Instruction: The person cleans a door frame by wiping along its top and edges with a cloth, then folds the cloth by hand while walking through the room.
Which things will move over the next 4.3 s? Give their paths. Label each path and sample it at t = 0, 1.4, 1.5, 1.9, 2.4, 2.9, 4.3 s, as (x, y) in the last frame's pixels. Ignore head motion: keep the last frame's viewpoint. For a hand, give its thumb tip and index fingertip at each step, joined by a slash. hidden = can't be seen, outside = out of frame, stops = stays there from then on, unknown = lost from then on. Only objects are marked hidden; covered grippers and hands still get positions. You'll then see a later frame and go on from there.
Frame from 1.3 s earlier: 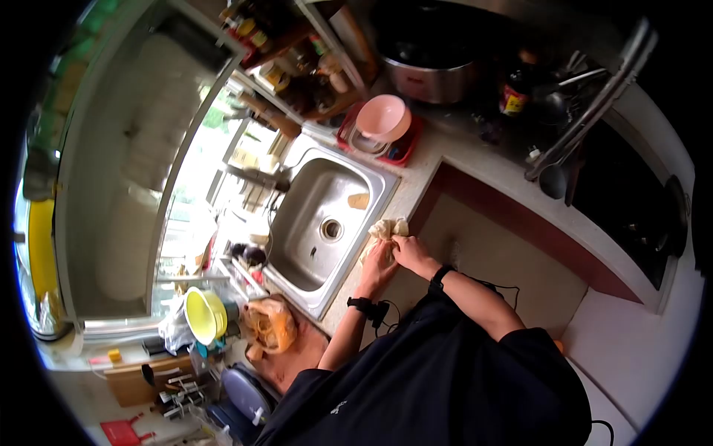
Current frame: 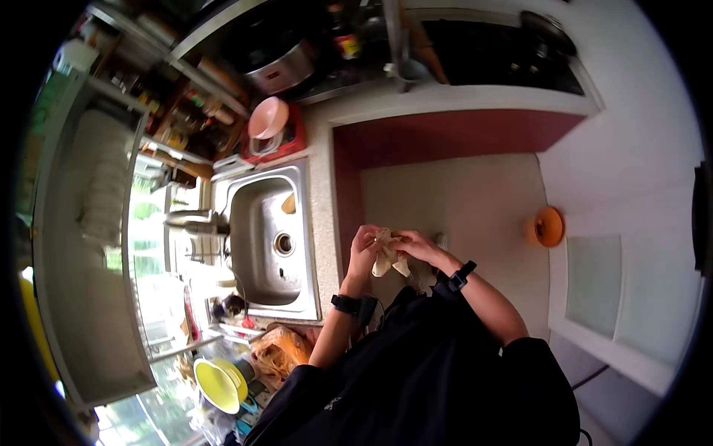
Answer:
beige cleaning cloth: (387, 255) (545, 415) (549, 413) (568, 412) (585, 415) (600, 418) (648, 367)
left hand: (382, 242)/(380, 229) (546, 415)/(553, 411) (552, 416)/(557, 413) (581, 394)/(582, 393) (595, 400)/(594, 400) (610, 406)/(610, 405) (656, 352)/(655, 351)
right hand: (390, 242)/(388, 240) (541, 419)/(541, 417) (542, 414)/(542, 413) (561, 427)/(560, 426) (576, 428)/(577, 427) (594, 429)/(591, 428) (642, 381)/(642, 380)

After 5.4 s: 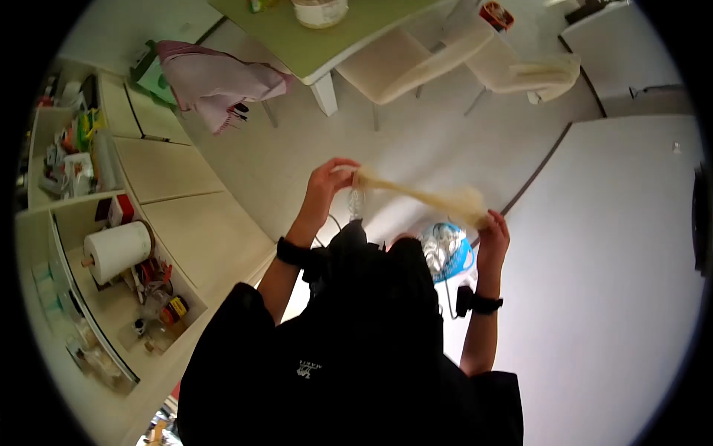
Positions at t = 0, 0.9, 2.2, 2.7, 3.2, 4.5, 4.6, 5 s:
beige cleaning cloth: (429, 198) (591, 128) (625, 75) (623, 55) (603, 20) outside outside outside
left hand: (347, 171)/(359, 165) (588, 126)/(580, 111) (624, 80)/(624, 75) (621, 54)/(621, 50) (603, 16)/(602, 12) outside outside outside
right hand: (491, 221)/(488, 213) (595, 155)/(594, 146) (634, 90)/(629, 79) (628, 69)/(626, 62) (605, 30)/(604, 25) outside outside outside

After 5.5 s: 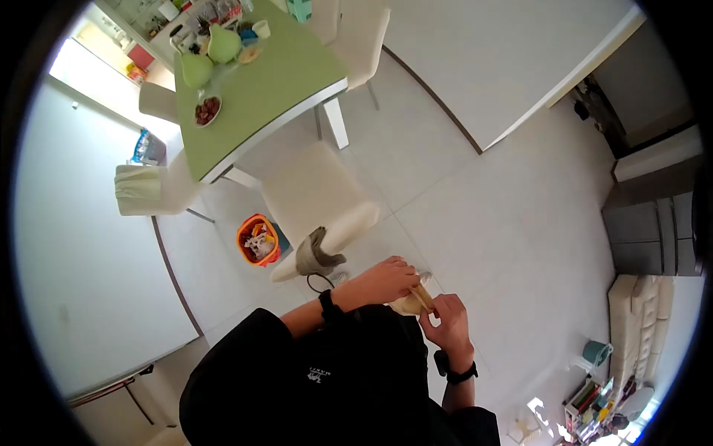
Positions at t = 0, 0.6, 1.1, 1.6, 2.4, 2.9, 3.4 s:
beige cleaning cloth: (413, 299) (511, 207) (500, 93) (434, 59) (420, 60) (422, 80) (418, 81)
left hand: (409, 291)/(412, 285) (507, 211)/(513, 195) (494, 89)/(488, 84) (436, 50)/(434, 54) (415, 59)/(417, 64) (417, 79)/(419, 85) (414, 79)/(415, 85)
right hand: (426, 311)/(432, 311) (506, 219)/(509, 204) (505, 100)/(504, 97) (456, 54)/(452, 49) (442, 105)/(447, 115) (450, 112)/(452, 118) (448, 117)/(452, 123)

